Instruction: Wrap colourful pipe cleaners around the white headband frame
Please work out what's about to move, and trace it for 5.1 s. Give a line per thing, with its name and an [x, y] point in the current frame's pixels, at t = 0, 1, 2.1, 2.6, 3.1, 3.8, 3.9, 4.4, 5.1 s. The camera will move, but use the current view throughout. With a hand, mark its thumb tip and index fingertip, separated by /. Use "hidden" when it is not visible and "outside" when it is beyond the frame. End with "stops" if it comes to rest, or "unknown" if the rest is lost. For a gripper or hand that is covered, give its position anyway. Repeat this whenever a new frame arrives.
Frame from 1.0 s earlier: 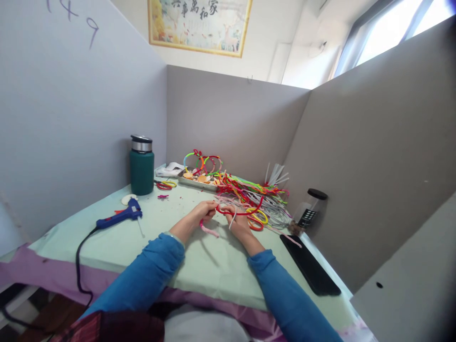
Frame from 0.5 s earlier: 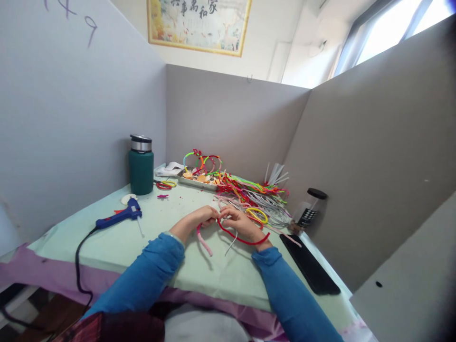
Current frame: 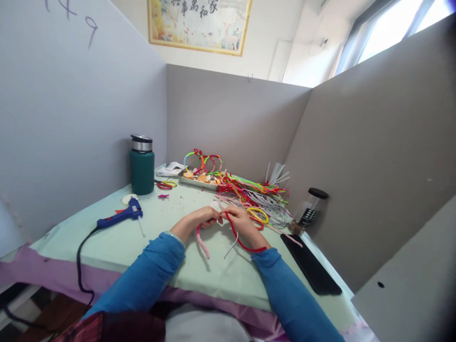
white headband partly wrapped in pink: [217, 217] [220, 215] [220, 204] [214, 197] [215, 203] [218, 210] stops
red pipe cleaner: [239, 241] [233, 212] [237, 205] [231, 207] [233, 219] [239, 226] [241, 231] [240, 222] [238, 220]
left hand: [221, 220]/[220, 223] [231, 214]/[228, 221] [225, 202]/[222, 205] [215, 195]/[212, 201] [215, 203]/[213, 208] [224, 209]/[216, 213] [224, 210]/[217, 213] [224, 211]/[222, 217] [228, 212]/[225, 217]
right hand: [222, 215]/[221, 219] [230, 204]/[230, 215] [226, 206]/[226, 218] [226, 209]/[223, 206] [219, 217]/[211, 214] [221, 217]/[221, 207] [221, 217]/[221, 209] [225, 209]/[227, 213] [229, 207]/[226, 202]

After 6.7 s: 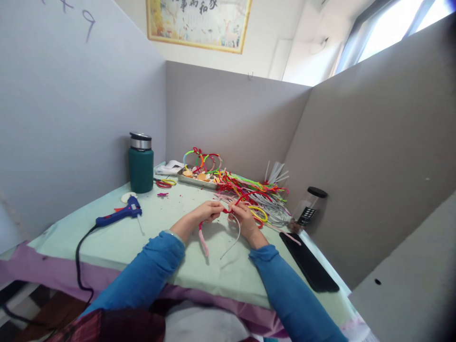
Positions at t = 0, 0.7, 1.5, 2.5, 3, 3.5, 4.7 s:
red pipe cleaner: [235, 203] [235, 200] [235, 205] [239, 220] [239, 221] [239, 220] [233, 202]
left hand: [227, 208]/[224, 213] [229, 212]/[225, 214] [223, 201]/[224, 201] [224, 208]/[218, 211] [227, 213]/[226, 215] [226, 207]/[221, 213] [230, 219]/[226, 220]
right hand: [232, 207]/[232, 210] [226, 207]/[231, 215] [226, 206]/[226, 208] [223, 211]/[223, 208] [225, 208]/[226, 210] [223, 211]/[221, 205] [230, 205]/[233, 212]

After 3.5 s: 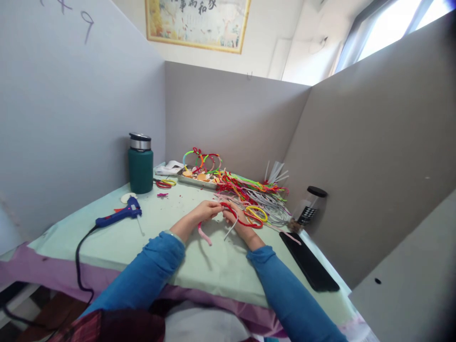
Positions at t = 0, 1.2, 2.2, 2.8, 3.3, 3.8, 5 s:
red pipe cleaner: [239, 219] [233, 202] [235, 204] [233, 207] [237, 223] [242, 217] [234, 214]
left hand: [226, 207]/[221, 213] [230, 219]/[226, 220] [225, 202]/[223, 205] [221, 198]/[215, 205] [225, 205]/[217, 210] [226, 209]/[218, 213] [227, 209]/[224, 215]
right hand: [223, 211]/[221, 205] [230, 205]/[233, 212] [229, 205]/[231, 209] [225, 212]/[223, 208] [222, 212]/[224, 205] [222, 212]/[225, 210] [227, 205]/[224, 206]

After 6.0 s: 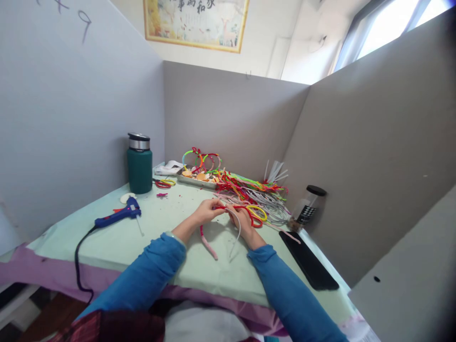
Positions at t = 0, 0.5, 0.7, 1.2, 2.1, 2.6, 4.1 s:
red pipe cleaner: [241, 206] [241, 211] [234, 213] [223, 195] [230, 200] stops
left hand: [226, 211]/[224, 210] [224, 202]/[222, 204] [222, 199]/[218, 204] [221, 202]/[217, 206] [224, 210]/[218, 212] [226, 210]/[222, 212] [229, 211]/[225, 217]
right hand: [227, 204]/[229, 215] [228, 205]/[226, 214] [224, 208]/[220, 213] [222, 212]/[219, 206] [222, 212]/[221, 208] [224, 207]/[228, 212] [227, 206]/[229, 211]

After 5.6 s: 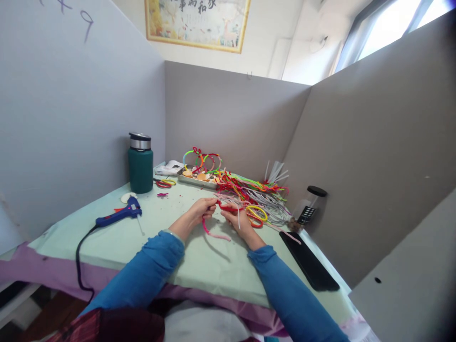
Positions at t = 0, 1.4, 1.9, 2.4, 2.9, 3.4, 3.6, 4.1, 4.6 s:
white headband partly wrapped in pink: [217, 202] [220, 208] [219, 211] [221, 210] [220, 205] [221, 203] [219, 202] [217, 207] [218, 209]
red pipe cleaner: [229, 207] [224, 201] [226, 196] [235, 200] [237, 202] [237, 207] [234, 208] [230, 218] [233, 216]
left hand: [220, 200]/[214, 205] [227, 207]/[221, 211] [226, 210]/[222, 214] [229, 214]/[224, 213] [226, 207]/[222, 208] [225, 204]/[223, 206] [222, 200]/[219, 204] [222, 207]/[215, 208] [223, 209]/[216, 211]
right hand: [221, 212]/[222, 209] [224, 208]/[226, 208] [227, 205]/[225, 204] [230, 203]/[234, 210] [228, 206]/[230, 210] [225, 207]/[230, 214] [223, 209]/[222, 210] [221, 212]/[221, 205] [222, 211]/[224, 209]

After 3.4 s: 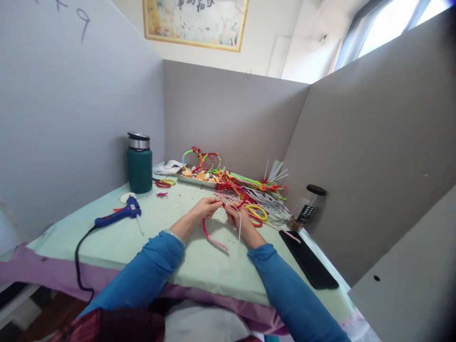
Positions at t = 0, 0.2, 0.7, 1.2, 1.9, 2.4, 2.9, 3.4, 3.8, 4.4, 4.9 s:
white headband partly wrapped in pink: [221, 202] [219, 201] [217, 206] [218, 208] [219, 209] [217, 209] [217, 211] [219, 205] [219, 202] [216, 203] [217, 207]
red pipe cleaner: [237, 206] [234, 207] [230, 217] [232, 215] [233, 212] [224, 196] [224, 207] [229, 207] [228, 207] [228, 213] [232, 213]
left hand: [225, 203]/[223, 206] [222, 200]/[218, 204] [222, 206]/[215, 208] [222, 208]/[216, 210] [227, 208]/[222, 213] [223, 205]/[220, 214] [225, 206]/[222, 216] [224, 203]/[218, 209] [223, 200]/[220, 205] [222, 202]/[214, 206] [223, 206]/[217, 209]
right hand: [225, 207]/[229, 213] [223, 208]/[221, 209] [221, 211]/[220, 204] [222, 210]/[224, 208] [223, 208]/[225, 211] [226, 205]/[225, 204] [224, 209]/[221, 205] [223, 208]/[222, 210] [223, 209]/[223, 214] [226, 206]/[223, 201] [222, 210]/[221, 206]

